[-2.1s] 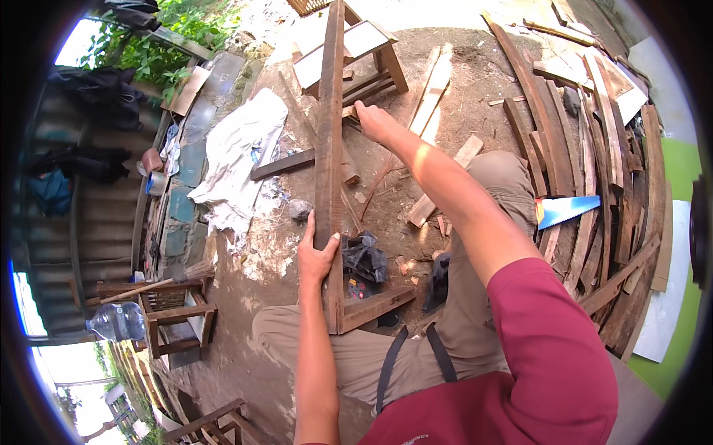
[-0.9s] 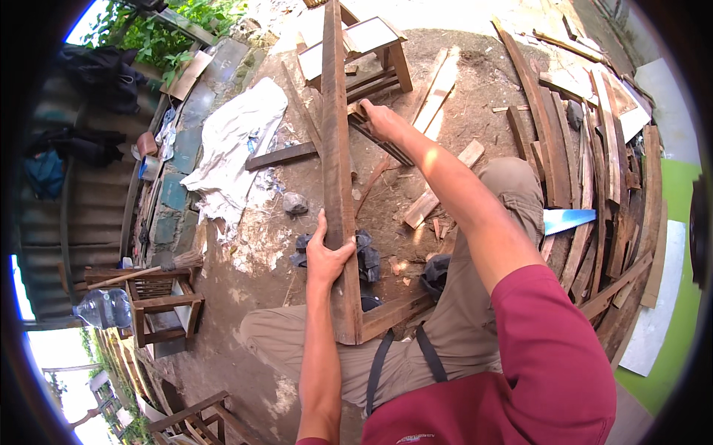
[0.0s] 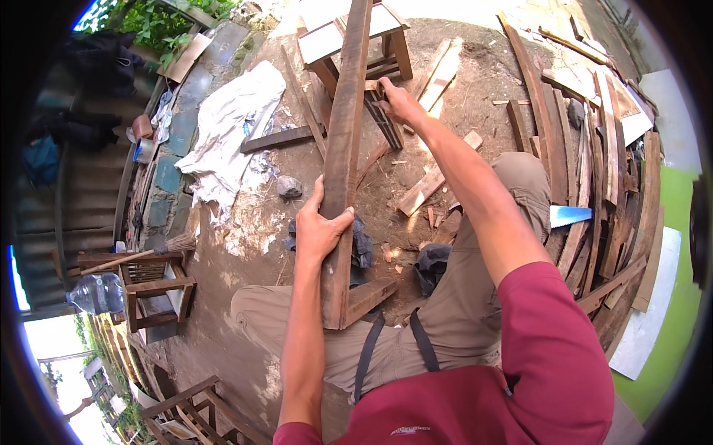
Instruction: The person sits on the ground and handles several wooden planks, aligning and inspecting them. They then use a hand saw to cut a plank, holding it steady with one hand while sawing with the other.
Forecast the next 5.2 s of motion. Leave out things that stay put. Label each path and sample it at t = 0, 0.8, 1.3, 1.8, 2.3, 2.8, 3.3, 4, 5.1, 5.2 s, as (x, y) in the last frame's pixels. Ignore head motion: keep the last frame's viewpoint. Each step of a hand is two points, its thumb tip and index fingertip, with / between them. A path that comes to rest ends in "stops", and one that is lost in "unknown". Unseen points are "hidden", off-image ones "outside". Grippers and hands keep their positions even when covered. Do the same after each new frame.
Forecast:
U-shaped wooden frame: (345, 145) (349, 134) (350, 128) (344, 131) (348, 133) (347, 130) (349, 123) (341, 140) (345, 147) (346, 141)
short slatted wooden piece: (383, 118) (382, 122) (385, 123) (384, 124) (386, 123) (386, 119) (387, 118) (389, 112) (501, 104) (511, 109)
left hand: (349, 211)/(322, 178) (355, 214)/(325, 176) (361, 213)/(323, 177) (354, 217)/(316, 181) (356, 211)/(319, 177) (355, 210)/(321, 178) (355, 214)/(320, 183) (352, 221)/(320, 193) (355, 217)/(332, 199) (348, 222)/(341, 205)
right hand: (380, 101)/(380, 83) (370, 101)/(375, 85) (368, 105)/(378, 86) (360, 104)/(365, 74) (371, 94)/(371, 77) (385, 94)/(383, 81) (381, 93)/(379, 80) (386, 85)/(396, 78) (507, 63)/(522, 67) (519, 68)/(535, 72)

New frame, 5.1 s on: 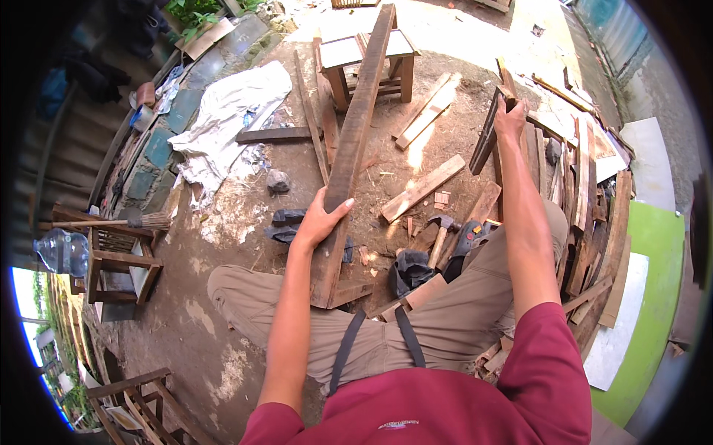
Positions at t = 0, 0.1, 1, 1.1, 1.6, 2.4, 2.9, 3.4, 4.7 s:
U-shaped wooden frame: (353, 139) (356, 134) (424, 165) (427, 166) (436, 158) (468, 158) (468, 172) (466, 174) (469, 187)
short slatted wooden piece: (490, 128) (498, 134) (513, 210) (510, 218) (492, 218) stops
left hand: (352, 201)/(329, 187) (345, 204)/(337, 193) (418, 219)/(419, 216) (418, 220)/(419, 217) (405, 212)/(419, 223) (317, 242)/(303, 262) (314, 224)/(317, 224) (305, 210)/(312, 212) (320, 175)/(347, 151)
right hand: (500, 95)/(512, 101) (510, 101)/(522, 106) (554, 246)/(548, 258) (550, 235)/(550, 252) (426, 178)/(423, 189) (467, 175)/(460, 187) (460, 202)/(450, 215) (433, 246)/(435, 253) (437, 223)/(430, 224)

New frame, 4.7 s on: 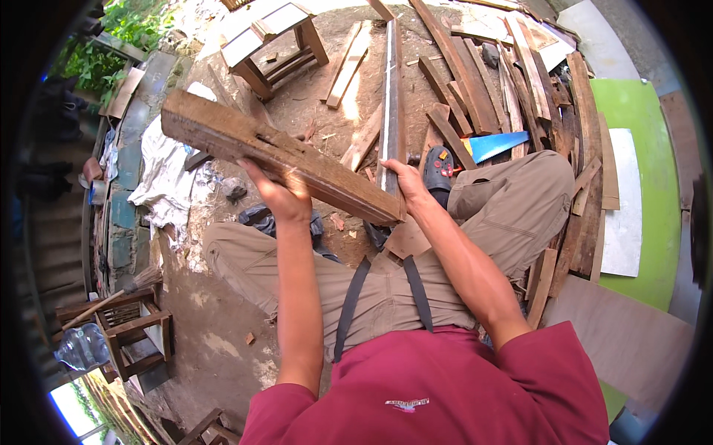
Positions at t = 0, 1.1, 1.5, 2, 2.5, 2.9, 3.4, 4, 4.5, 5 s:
U-shaped wooden frame: (393, 111) (399, 105) (407, 92) (385, 99) (387, 90) (374, 48) (369, 33) (375, 48) stops
left hand: (235, 163)/(256, 130) (252, 212)/(290, 182) (232, 183)/(287, 210) (366, 101)/(350, 112) (393, 100)/(395, 119) (370, 48)/(372, 72) (244, 184)/(246, 189) (270, 155)/(268, 154) (282, 173)/(280, 174) (286, 210)/(284, 212)
right hand: (383, 161)/(378, 165) (414, 124)/(392, 146) (416, 121)/(407, 143) (380, 153)/(372, 168) (372, 208)/(383, 199) (357, 152)/(370, 137) (357, 79)/(360, 85) (376, 75)/(379, 74) (479, 146)/(486, 149) (469, 126)/(483, 129)

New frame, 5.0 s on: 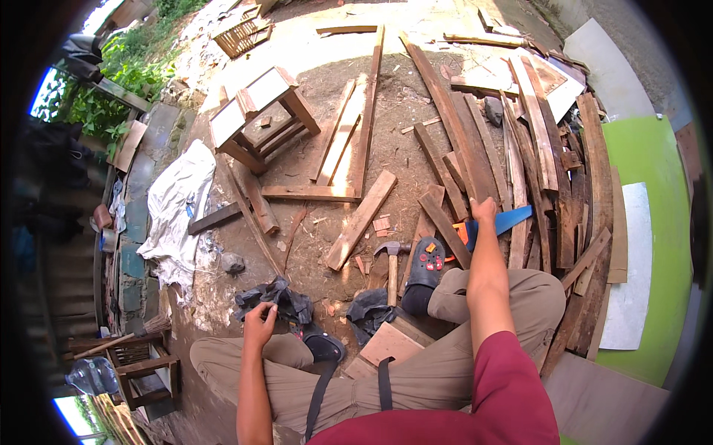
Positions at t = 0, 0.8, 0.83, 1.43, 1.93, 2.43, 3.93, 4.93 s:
long brown wooden plank: (451, 117) (430, 118) (426, 118) (412, 135) (418, 147) (407, 147) (398, 151) (389, 142)
short pale wooden plank: (361, 219) (361, 219) (361, 219) (361, 219) (364, 221) (364, 238) (361, 228) (361, 228)
long thin wooden stick: (248, 217) (248, 217) (248, 217) (248, 217) (248, 217) (248, 217) (248, 217) (234, 196)
left hand: (274, 309)/(273, 309) (295, 298)/(294, 296) (299, 297)/(297, 294) (340, 276)/(324, 261) (354, 271)/(337, 250) (353, 293)/(336, 275) (328, 201)/(322, 187) (246, 195)/(248, 209)
right hand: (469, 200)/(485, 200) (429, 182)/(427, 181) (425, 181)/(421, 181) (399, 211)/(391, 211) (422, 240)/(405, 234) (394, 252)/(408, 237) (381, 248)/(409, 236) (369, 249)/(388, 245)

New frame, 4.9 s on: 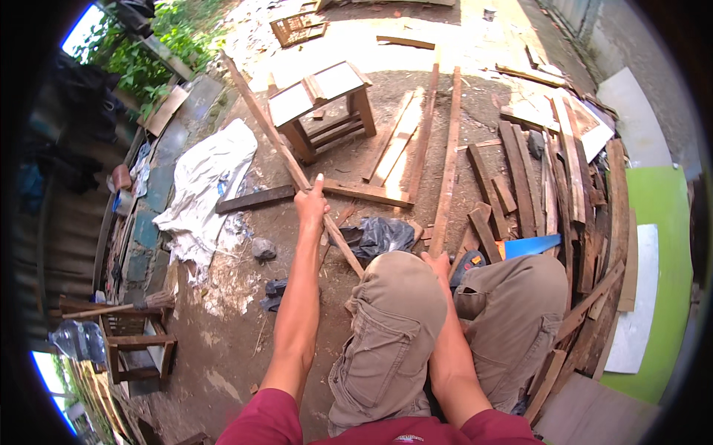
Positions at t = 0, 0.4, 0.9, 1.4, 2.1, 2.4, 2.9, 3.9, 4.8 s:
long brown wooden plank: (451, 156) (448, 167) (461, 165) (464, 175) (465, 158) (465, 142) (461, 137) (451, 135) (445, 153)
long thin wooden stick: (296, 172) (485, 73) (582, 146) stops
left hand: (322, 172)/(320, 188) (451, 40)/(418, 40) (462, 154)/(442, 146) (423, 217)/(408, 219) (455, 233)/(450, 238) (463, 205)/(453, 204) (424, 140)/(410, 135) (453, 182)/(442, 167) (428, 206)/(420, 182)
right hand: (422, 253)/(437, 254) (421, 251)/(435, 254) (427, 252)/(440, 255) (433, 261)/(444, 265) (425, 273)/(451, 252) (434, 249)/(459, 227) (444, 207)/(464, 188) (433, 212)/(455, 194) (437, 196)/(448, 187)

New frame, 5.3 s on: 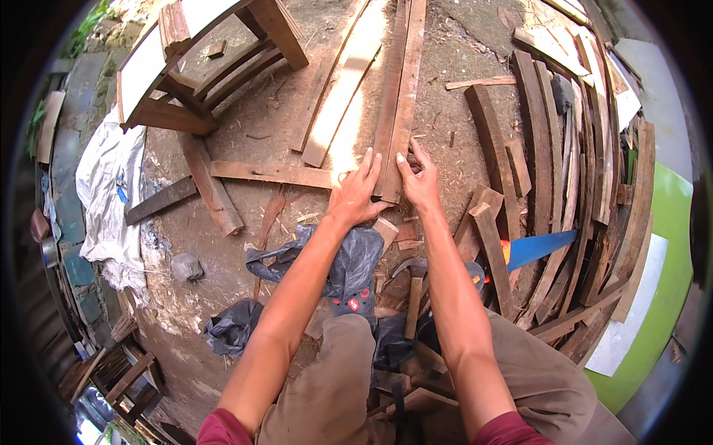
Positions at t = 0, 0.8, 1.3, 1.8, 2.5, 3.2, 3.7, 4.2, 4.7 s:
long brown wooden plank: (408, 95) (410, 61) (409, 59) (409, 81) (410, 64) (414, 66) (427, 85) (429, 67) (410, 90)
left hand: (386, 209)/(376, 153) (382, 208)/(383, 161) (378, 206)/(386, 163) (378, 207)/(379, 159) (387, 209)/(377, 158) (388, 202)/(374, 157) (366, 185)/(367, 170) (429, 212)/(402, 170) (382, 196)/(410, 177)
right hand: (396, 155)/(411, 138) (388, 139)/(405, 128) (386, 141)/(409, 127) (388, 140)/(411, 126) (381, 141)/(413, 128) (403, 140)/(409, 133) (430, 169)/(432, 165) (492, 230)/(493, 214) (456, 223)/(453, 213)

